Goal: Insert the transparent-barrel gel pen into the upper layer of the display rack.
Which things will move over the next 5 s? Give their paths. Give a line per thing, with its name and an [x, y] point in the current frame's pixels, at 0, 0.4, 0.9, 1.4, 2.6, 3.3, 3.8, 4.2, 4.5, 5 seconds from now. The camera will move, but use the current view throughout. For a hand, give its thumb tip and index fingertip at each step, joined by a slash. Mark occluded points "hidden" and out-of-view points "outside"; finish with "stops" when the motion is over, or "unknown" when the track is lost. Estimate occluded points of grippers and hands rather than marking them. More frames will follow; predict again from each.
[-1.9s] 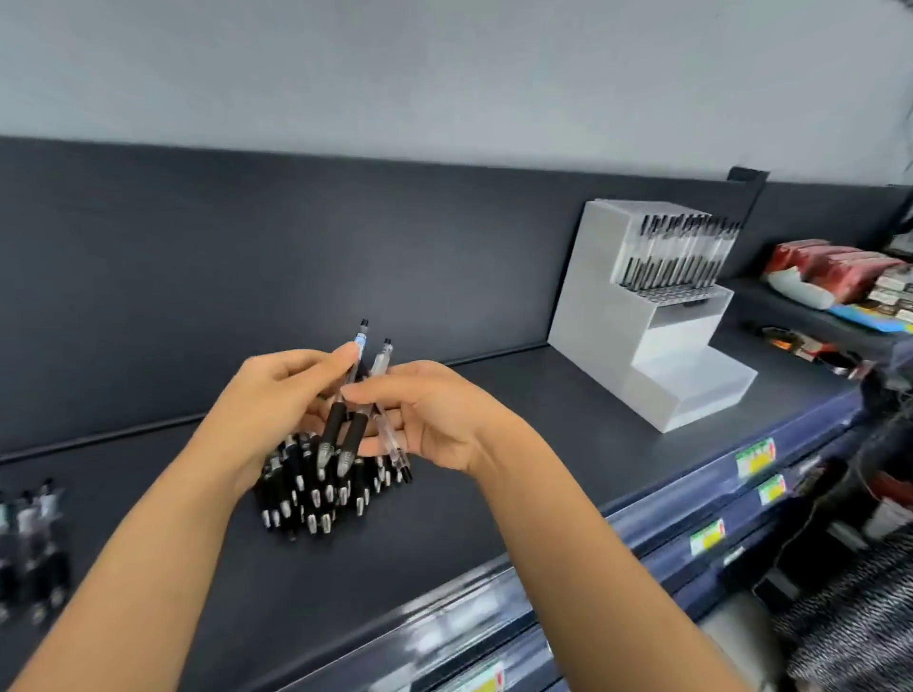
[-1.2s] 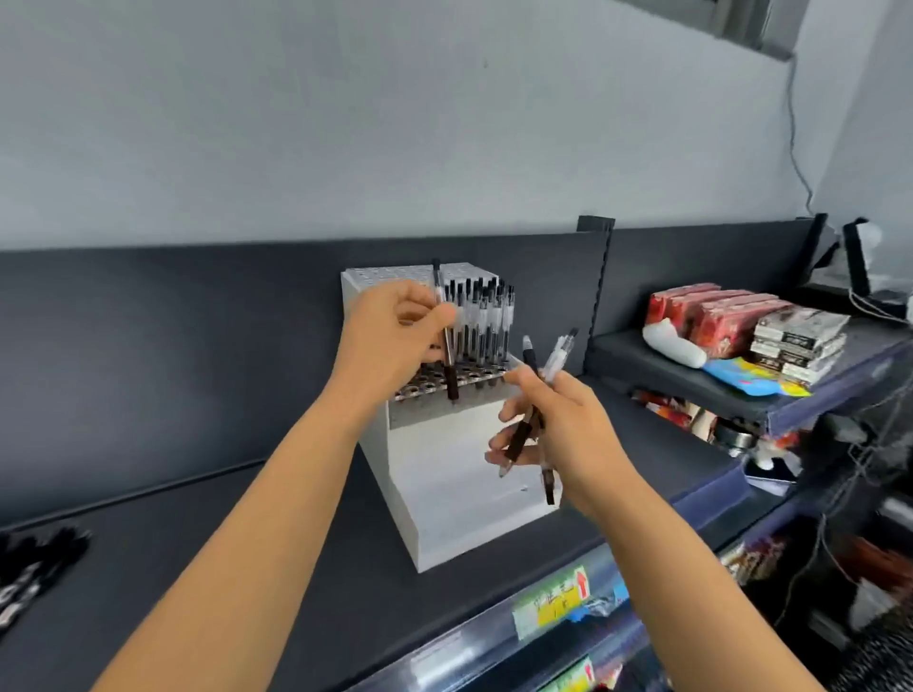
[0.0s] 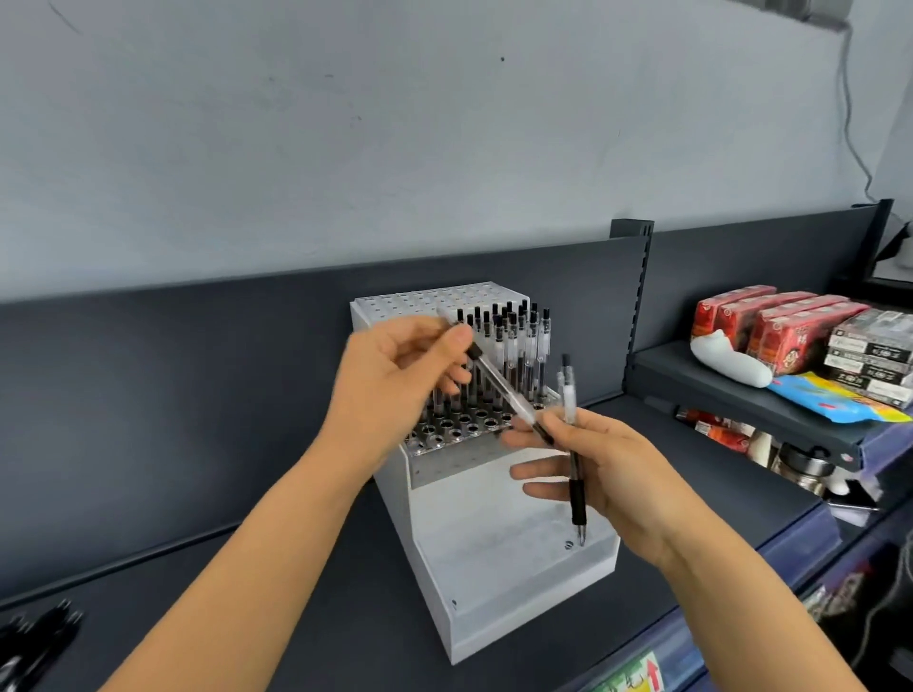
transparent-barrel gel pen: [501, 382] [501, 438] [478, 347] hidden hidden hidden hidden hidden hidden hidden
transparent-barrel gel pen: [573, 449] [581, 408] [578, 417] [560, 426] hidden hidden hidden hidden hidden hidden
left hand: [467, 334]/[472, 337] [522, 449]/[508, 440] [483, 363]/[483, 335] [487, 380]/[481, 373] [479, 396]/[456, 407] [477, 402]/[447, 414] [210, 610]/[138, 545] outside outside outside
right hand: [537, 415]/[509, 425] [548, 371]/[540, 379] [579, 389]/[546, 380] [549, 402]/[546, 389] [559, 405]/[529, 440] [513, 447]/[530, 385] [267, 554]/[276, 477] outside outside outside

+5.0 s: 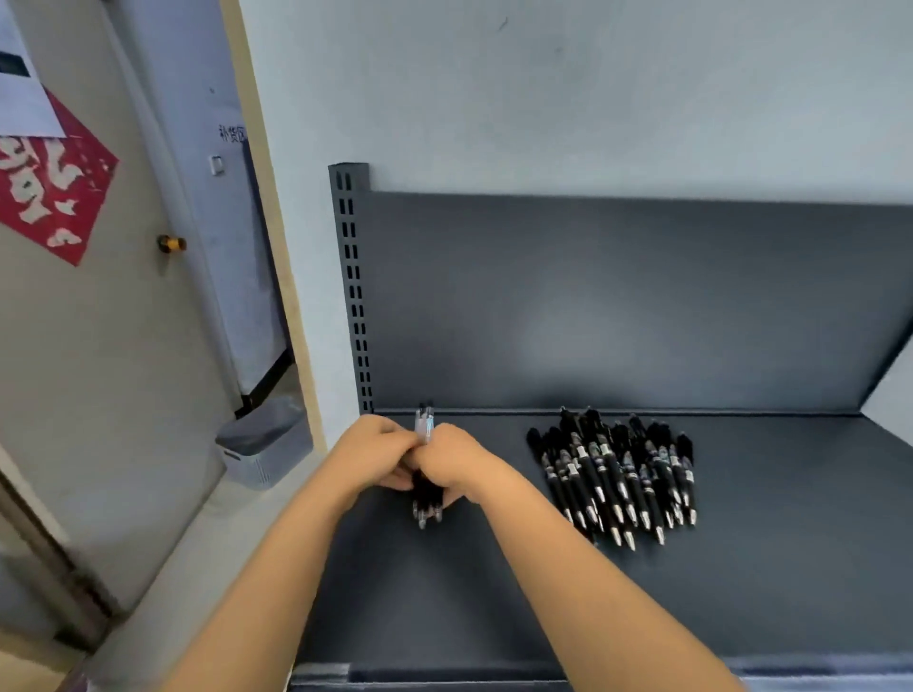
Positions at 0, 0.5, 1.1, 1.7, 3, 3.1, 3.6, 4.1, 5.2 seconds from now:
transparent-barrel gel pen: [419, 462] outside outside hidden hidden hidden hidden hidden hidden
transparent-barrel gel pen: [425, 465] outside outside outside hidden hidden hidden hidden hidden
transparent-barrel gel pen: [434, 462] outside outside outside outside outside outside outside hidden
left hand: [418, 439]/[422, 455] outside outside outside outside outside outside outside outside
right hand: [411, 459]/[412, 464] outside outside outside outside outside outside outside outside

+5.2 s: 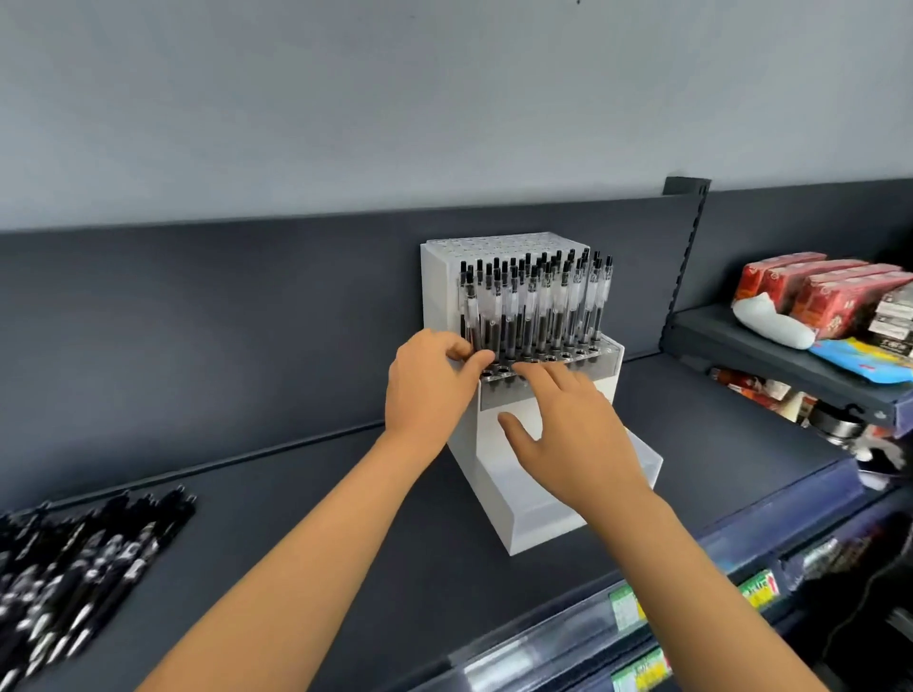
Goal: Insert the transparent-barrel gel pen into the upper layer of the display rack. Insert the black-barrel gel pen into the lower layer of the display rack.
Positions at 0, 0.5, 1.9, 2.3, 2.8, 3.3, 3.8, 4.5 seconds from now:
black-barrel gel pen: hidden hidden hidden hidden [167, 539] [505, 462] [632, 371] [628, 374]
black-barrel gel pen: hidden hidden hidden hidden [173, 548] [539, 475] [748, 419] [719, 428]
black-barrel gel pen: hidden hidden hidden hidden [191, 522] [566, 458] [769, 409] [734, 422]
left hand: [489, 344]/[474, 356] [491, 350]/[466, 367] outside outside [58, 506]/[73, 486] [518, 428]/[507, 413] [641, 356]/[634, 355] [646, 365]/[626, 367]
right hand: [501, 407]/[514, 356] [501, 417]/[512, 364] [125, 526]/[142, 544] [104, 518]/[169, 529] [179, 475]/[148, 500] [525, 399]/[491, 405] [760, 355]/[720, 373] [717, 375]/[686, 389]

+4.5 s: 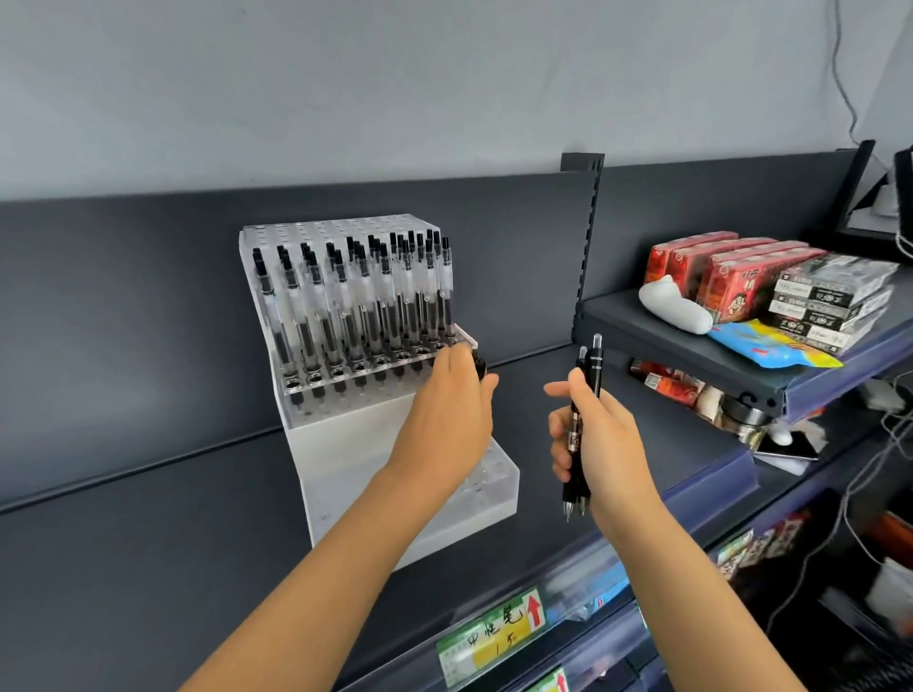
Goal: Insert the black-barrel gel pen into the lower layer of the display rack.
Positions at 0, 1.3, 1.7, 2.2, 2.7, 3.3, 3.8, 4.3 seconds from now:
black-barrel gel pen: [478, 374] [459, 397] [468, 394] stops
black-barrel gel pen: [575, 432] [508, 409] [508, 414] [508, 402] [440, 371] [452, 405] stops
black-barrel gel pen: [591, 424] [520, 423] [521, 424] [525, 418] [536, 410] [508, 405] [453, 388] [433, 410]
left hand: [494, 363]/[477, 366] [455, 374]/[450, 392] [469, 374]/[462, 391] [476, 368]/[465, 404] [440, 363]/[432, 373] [463, 376]/[438, 397] [460, 411]/[459, 399] [443, 418]/[421, 420]
right hand: [570, 370]/[543, 388] [499, 393]/[489, 390] [500, 387]/[487, 393] [501, 385]/[487, 383] [515, 365]/[496, 376] [504, 391]/[500, 378] [475, 376]/[453, 354] [506, 422]/[474, 399]

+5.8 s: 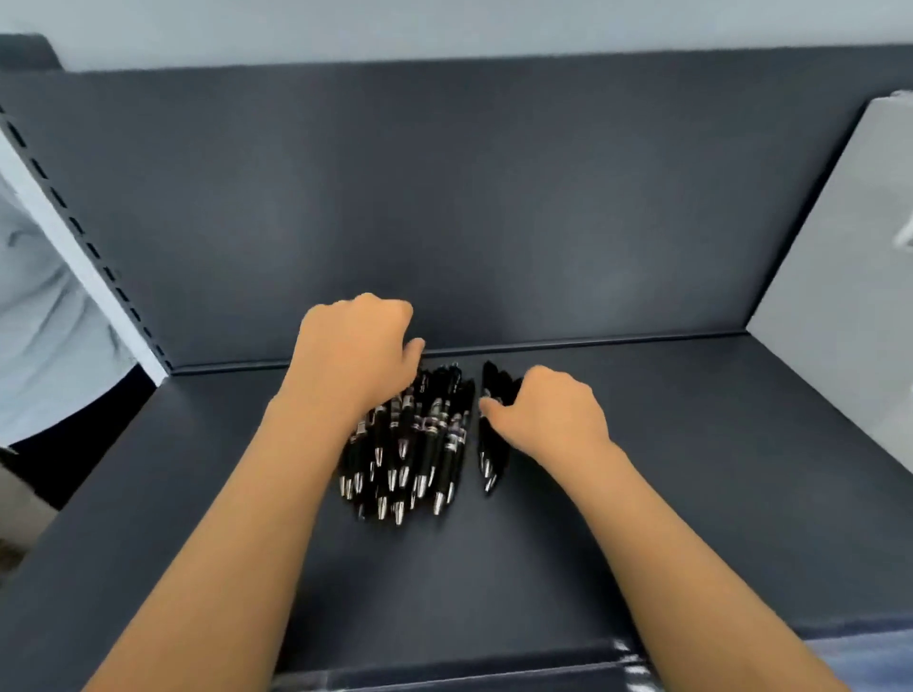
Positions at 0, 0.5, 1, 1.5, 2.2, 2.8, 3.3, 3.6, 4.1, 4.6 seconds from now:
black-barrel gel pen: hidden hidden [524, 384] outside outside outside outside outside outside outside
black-barrel gel pen: hidden hidden [555, 418] outside outside outside outside outside outside outside
black-barrel gel pen: hidden hidden [567, 408] outside outside outside outside outside outside outside
left hand: [421, 323]/[401, 315] [418, 331]/[410, 319] [442, 339]/[434, 345] outside outside outside outside outside outside outside
right hand: [481, 397]/[520, 409] [470, 398]/[506, 407] [514, 368]/[517, 393] outside outside outside outside outside outside outside

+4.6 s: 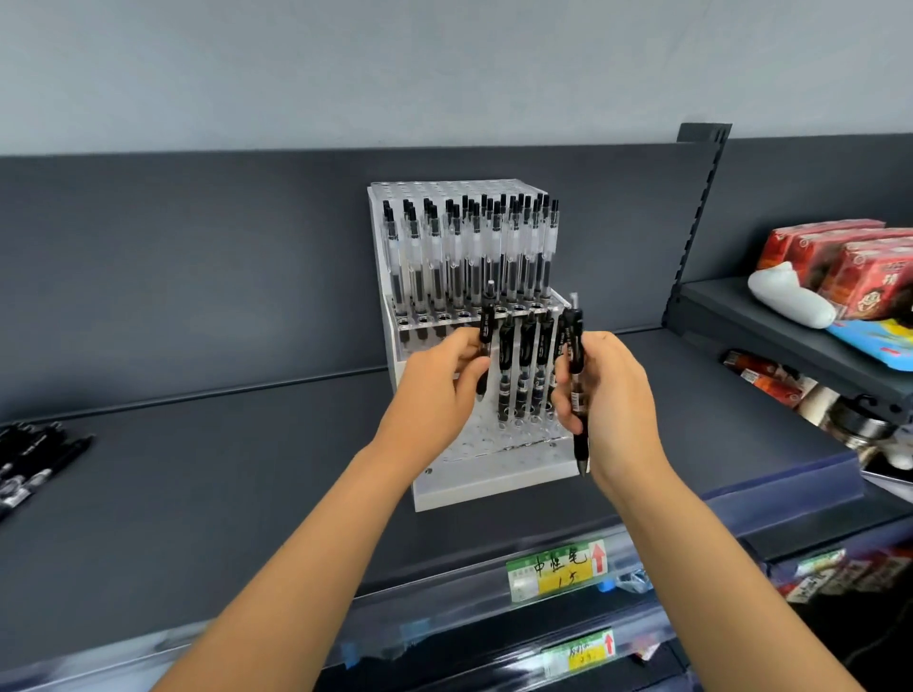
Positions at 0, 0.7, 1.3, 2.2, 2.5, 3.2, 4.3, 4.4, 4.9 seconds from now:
black-barrel gel pen: [485, 342] [497, 365] [489, 367] stops
black-barrel gel pen: [578, 387] [579, 394] [562, 375] [468, 367] stops
bunch of black-barrel gel pens: hidden hidden hidden hidden hidden hidden [80, 483] [81, 483] [251, 442]
left hand: [482, 352]/[484, 339] [498, 375]/[491, 375] [501, 371]/[488, 377] [470, 378]/[462, 370] [472, 390]/[459, 380] outside outside outside [247, 405]/[256, 377]
right hand: [576, 340]/[566, 354] [562, 361]/[560, 342] [554, 349]/[561, 330] [534, 393]/[534, 359] [527, 413]/[526, 373] [65, 511]/[80, 466] [57, 451]/[62, 468] [67, 449]/[67, 460] [247, 376]/[221, 389]

